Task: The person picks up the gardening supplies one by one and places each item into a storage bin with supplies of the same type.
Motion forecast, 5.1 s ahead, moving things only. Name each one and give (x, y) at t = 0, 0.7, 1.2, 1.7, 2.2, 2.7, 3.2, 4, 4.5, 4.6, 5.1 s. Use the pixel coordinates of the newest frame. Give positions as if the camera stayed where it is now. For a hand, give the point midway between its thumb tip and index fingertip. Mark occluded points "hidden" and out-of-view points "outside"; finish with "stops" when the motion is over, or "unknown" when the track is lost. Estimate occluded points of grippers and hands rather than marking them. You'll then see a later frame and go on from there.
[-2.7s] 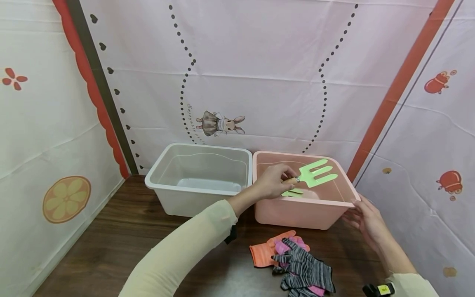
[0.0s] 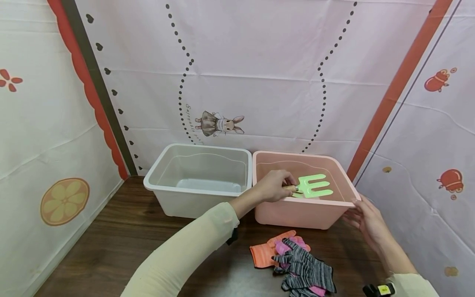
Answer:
green garden fork with wooden handle: (307, 187) (306, 189) (289, 194) stops
left hand: (293, 190) (293, 190) (291, 189) (292, 189) (295, 184) (294, 185) (278, 185) (260, 181) (253, 182) (251, 182) (252, 190)

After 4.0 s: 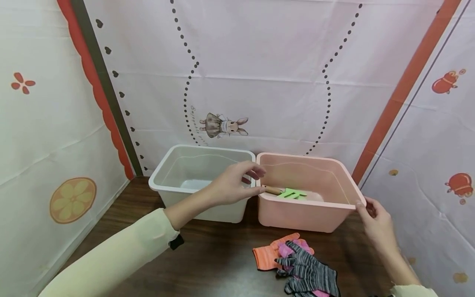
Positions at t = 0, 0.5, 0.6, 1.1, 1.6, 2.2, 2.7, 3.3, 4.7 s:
orange glove: (273, 252) (273, 252) (273, 252) (273, 252) (273, 252) (273, 252) (273, 252) (273, 252) (265, 257)
left hand: (263, 182) (256, 184) (254, 183) (255, 191) (249, 209) (233, 224) (202, 221) (162, 207) (147, 174)
right hand: (360, 200) (360, 199) (361, 198) (360, 192) (315, 204) (283, 231) (271, 234) (268, 237) (260, 258)

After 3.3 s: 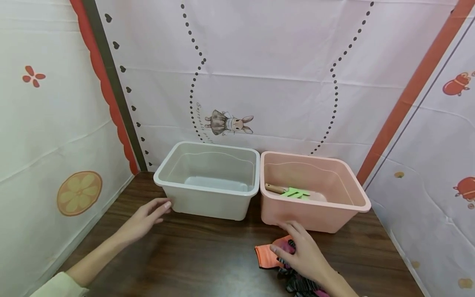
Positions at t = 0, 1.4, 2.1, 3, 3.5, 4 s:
orange glove: (269, 254) (269, 256) (267, 258) (270, 248) (273, 245) (272, 240)
left hand: (166, 202) (152, 170) (155, 173) stops
right hand: (271, 236) (263, 257) (263, 261) (261, 247) (266, 237) (263, 230)

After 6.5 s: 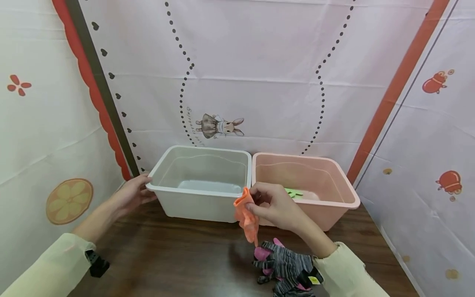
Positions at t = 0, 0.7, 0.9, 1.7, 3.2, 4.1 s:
orange glove: (247, 216) (242, 196) (241, 192) (236, 170) (233, 164) (234, 171)
right hand: (242, 205) (238, 185) (238, 179) (232, 156) (231, 150) (233, 161)

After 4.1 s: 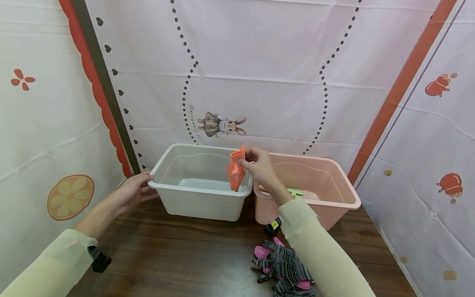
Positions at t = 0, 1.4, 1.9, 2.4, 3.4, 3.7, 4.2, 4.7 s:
right hand: (236, 160) (234, 166) (234, 166) (234, 166) (238, 169) (241, 176) (244, 190) (252, 202)

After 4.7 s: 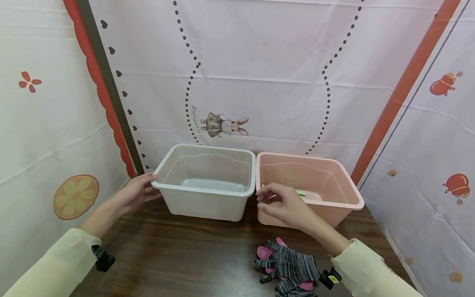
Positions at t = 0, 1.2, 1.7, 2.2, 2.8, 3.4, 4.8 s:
right hand: (255, 202) (271, 228) (273, 241) (274, 249) (279, 255) (279, 263) (282, 253)

